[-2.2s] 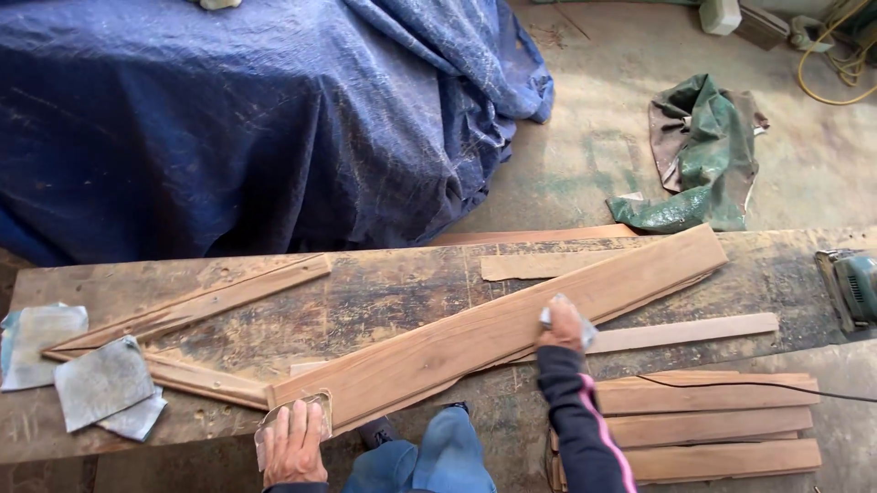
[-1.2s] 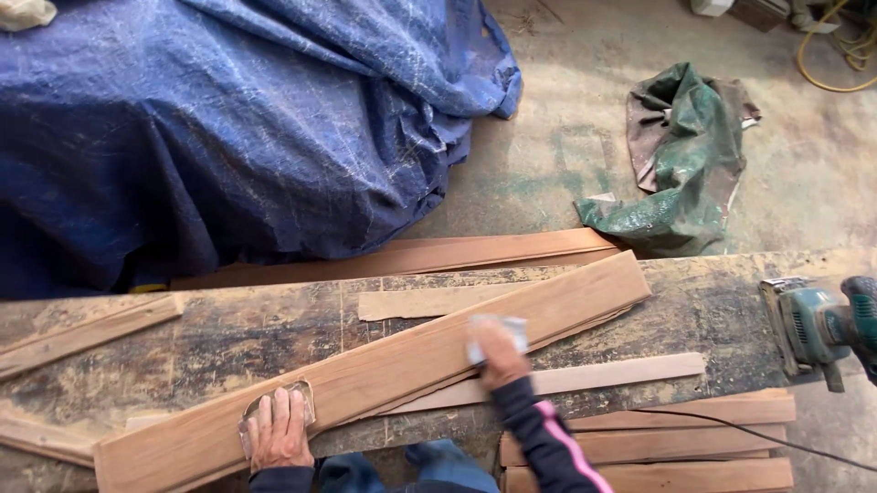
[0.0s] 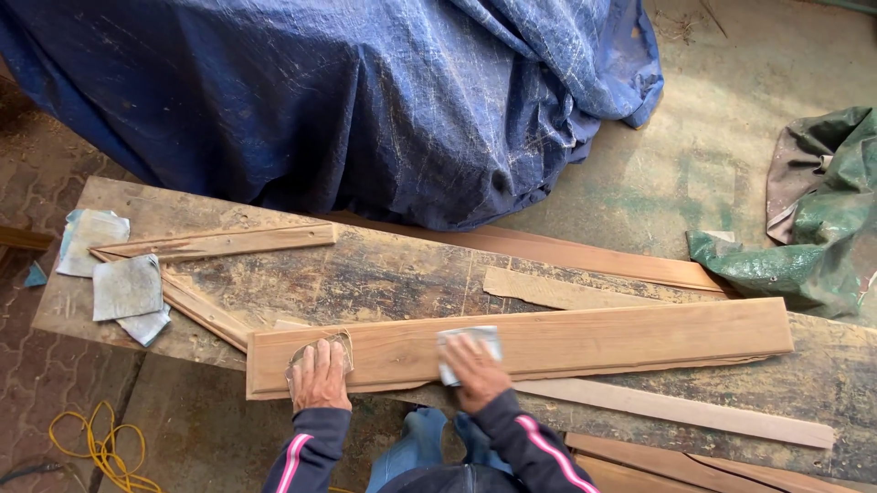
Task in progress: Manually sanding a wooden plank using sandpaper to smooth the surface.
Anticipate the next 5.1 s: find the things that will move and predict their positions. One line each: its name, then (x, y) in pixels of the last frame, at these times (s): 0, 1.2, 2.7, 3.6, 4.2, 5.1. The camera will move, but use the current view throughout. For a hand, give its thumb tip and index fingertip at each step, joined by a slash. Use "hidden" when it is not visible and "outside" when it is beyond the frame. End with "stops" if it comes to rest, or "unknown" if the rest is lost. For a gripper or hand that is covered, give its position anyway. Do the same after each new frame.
white-grey folded sandpaper: (469, 353) (610, 359) (786, 335) (635, 334) (677, 320) (609, 350)
worn brown folded sandpaper: (321, 359) (311, 358) (616, 313) (512, 321) (509, 330) (496, 327)
left hand: (338, 375)/(334, 344) (330, 370)/(327, 347) (622, 327)/(636, 302) (524, 341)/(530, 310) (521, 349)/(528, 319) (505, 347)/(518, 316)
right hand: (469, 381)/(444, 347) (581, 358)/(592, 333) (763, 340)/(769, 315) (637, 351)/(627, 317) (666, 342)/(662, 308) (598, 368)/(597, 335)

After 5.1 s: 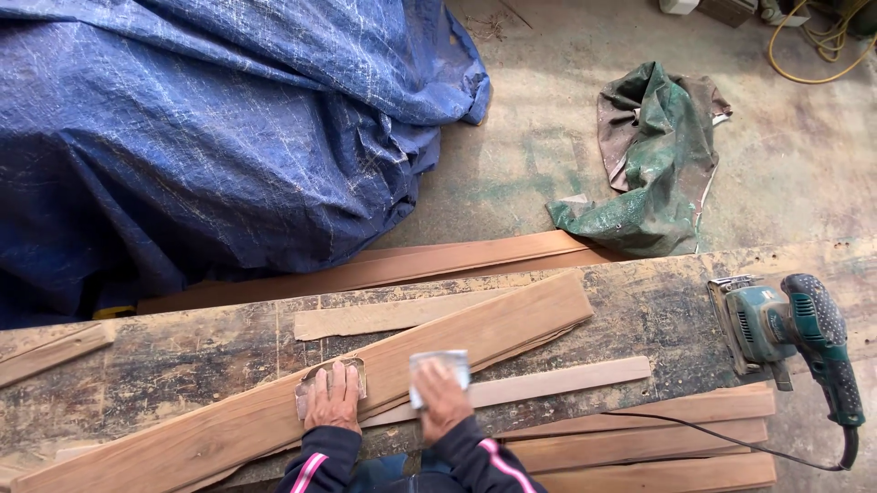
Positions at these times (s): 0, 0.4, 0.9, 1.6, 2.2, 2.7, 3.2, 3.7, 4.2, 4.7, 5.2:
white-grey folded sandpaper: (438, 377) (539, 334) (576, 326) (460, 380) (517, 334) (558, 315) (587, 297) (523, 338) (487, 327) (644, 328) (655, 371)
worn brown folded sandpaper: (332, 386) (336, 387) (336, 385) (337, 385) (379, 370) (467, 352) (434, 362) (443, 355) (414, 367) (564, 279) (565, 298)
left hand: (348, 403)/(352, 368) (351, 408)/(357, 368) (351, 403)/(357, 368) (353, 402)/(357, 367) (386, 392)/(402, 361) (461, 374)/(491, 345) (440, 385)/(463, 359) (443, 379)/(466, 352) (425, 385)/(437, 364) (565, 305)/(583, 280) (562, 322)/(587, 296)
right hand: (434, 398)/(420, 367) (517, 339)/(524, 317) (556, 325)/(560, 314) (463, 404)/(440, 377) (514, 351)/(501, 323) (541, 326)/(545, 300) (569, 304)/(569, 286) (510, 351)/(507, 326) (477, 344)/(475, 316) (629, 329)/(637, 312) (652, 380)/(657, 364)

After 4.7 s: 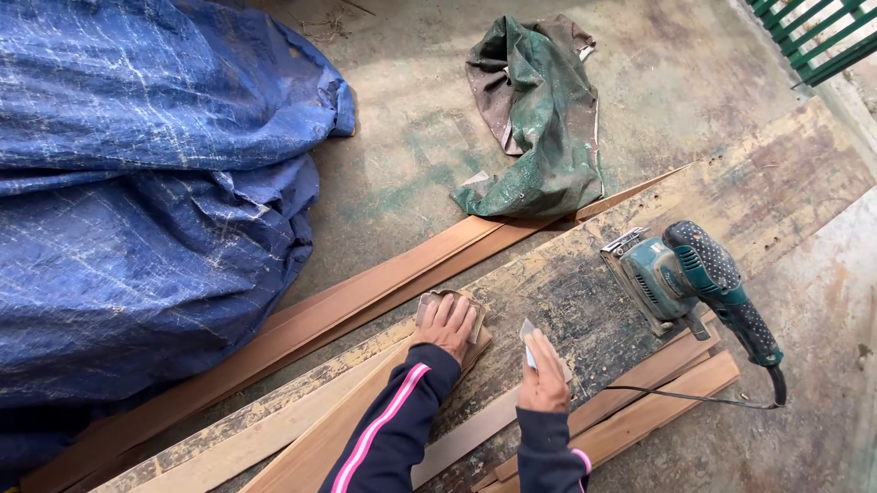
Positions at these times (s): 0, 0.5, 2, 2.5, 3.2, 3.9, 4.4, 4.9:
white-grey folded sandpaper: (543, 352) (569, 394) (457, 321) (394, 382) (443, 318) (441, 345) (429, 366) (376, 427)
worn brown folded sandpaper: (451, 315) (458, 337) (320, 468) (314, 467) (312, 465) outside outside outside
left hand: (462, 344)/(470, 311) (463, 365)/(479, 328) (342, 474)/(343, 455) (341, 476)/(341, 452) (336, 491)/(338, 456) outside/(303, 491) outside outside
right hand: (528, 357)/(530, 336) (568, 407)/(570, 385) (437, 327)/(436, 303) (375, 400)/(371, 373) (427, 328)/(426, 311) (395, 385)/(389, 358) (402, 379)/(399, 358) (362, 436)/(352, 417)

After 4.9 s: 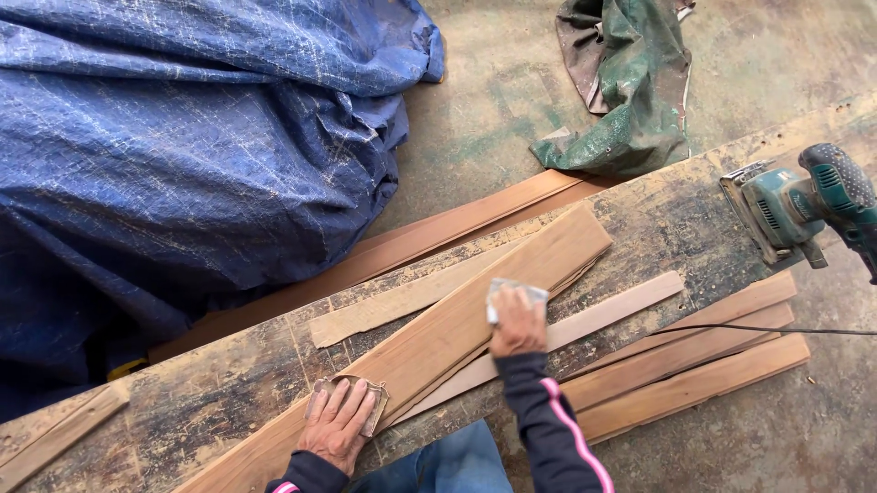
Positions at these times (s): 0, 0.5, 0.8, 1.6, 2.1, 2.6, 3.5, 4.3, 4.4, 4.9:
white-grey folded sandpaper: (517, 303) (529, 299) (555, 281) (530, 294) (560, 264) (541, 292) (476, 331) (514, 311) stops
worn brown folded sandpaper: (348, 404) (344, 403) (371, 389) (451, 332) (404, 377) (330, 431) (314, 436) (412, 353) (404, 359) (432, 340)
left hand: (365, 434)/(371, 396) (364, 427)/(369, 392) (390, 409)/(394, 377) (463, 353)/(472, 322) (425, 405)/(426, 366) (348, 460)/(355, 419) (331, 466)/(339, 426) (419, 381)/(437, 347) (411, 389)/(427, 355) (442, 365)/(456, 332)
right hand: (502, 310)/(496, 292) (518, 304)/(512, 288) (541, 294)/(540, 270) (527, 314)/(517, 285) (548, 282)/(543, 256) (523, 308)/(522, 281) (472, 346)/(460, 322) (502, 328)/(495, 298) stops

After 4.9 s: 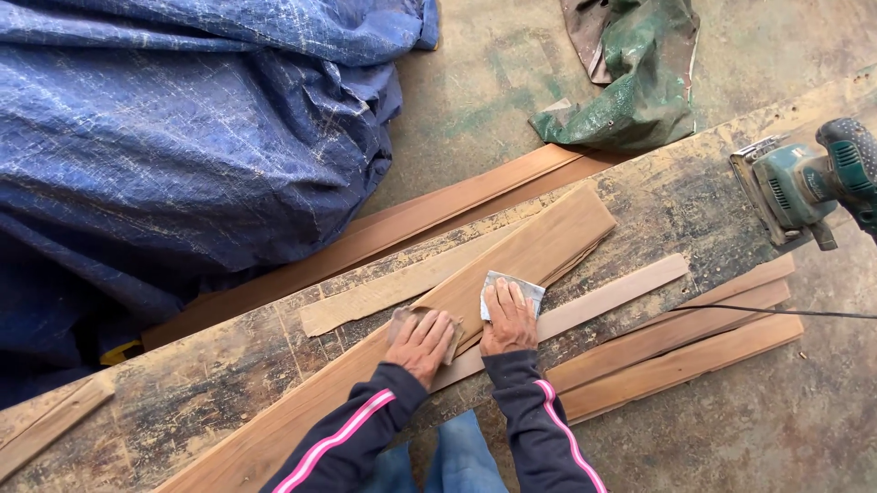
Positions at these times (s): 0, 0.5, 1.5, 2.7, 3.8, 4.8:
white-grey folded sandpaper: (511, 297) (507, 298) (509, 296) (508, 300) (461, 313) (475, 319)
worn brown folded sandpaper: (425, 331) (433, 329) (411, 340) (423, 331) (356, 387) (364, 382)
left hand: (435, 356)/(450, 323) (444, 353)/(456, 320) (419, 367)/(432, 330) (425, 359)/(449, 331) (357, 421)/(382, 387) (370, 409)/(390, 376)
right hand: (490, 321)/(489, 288) (487, 316)/(485, 288) (486, 316)/(488, 286) (487, 319)/(487, 289) (445, 329)/(440, 305) (474, 337)/(458, 311)

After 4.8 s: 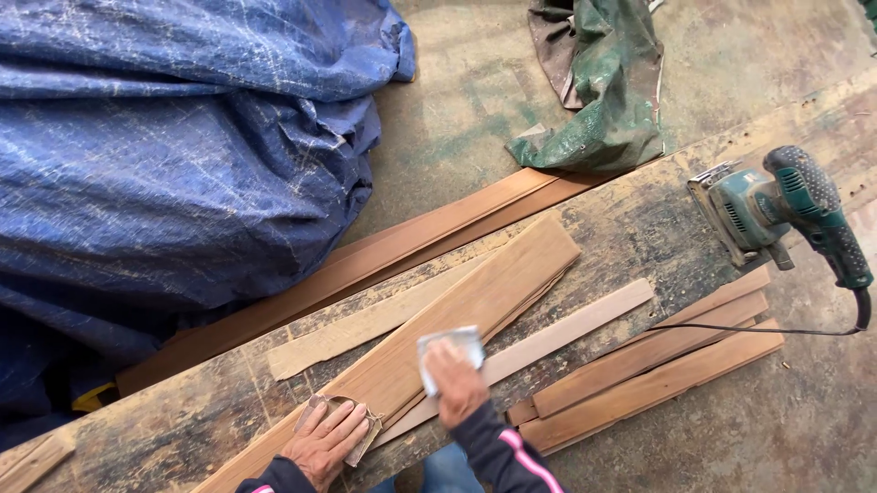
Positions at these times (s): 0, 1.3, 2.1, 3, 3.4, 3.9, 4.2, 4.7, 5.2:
white-grey folded sandpaper: (451, 356) (490, 286) (435, 344) (394, 363) (388, 355) (379, 383) (334, 409) (451, 346) (452, 343)
worn brown folded sandpaper: (340, 425) (419, 365) (337, 440) outside outside outside outside (315, 423) (309, 429)
left hand: (347, 453)/(366, 418) (432, 391)/(443, 352) (351, 472)/(355, 427) outside/(228, 490) outside outside outside/(226, 492) (325, 447)/(335, 412) (323, 450)/(335, 419)
right hand: (450, 375)/(433, 349) (477, 303)/(471, 281) (441, 362)/(416, 339) (374, 375)/(374, 352) (379, 376)/(367, 346) (367, 402)/(358, 373) (340, 427)/(311, 405) (436, 367)/(431, 335) (437, 368)/(431, 336)

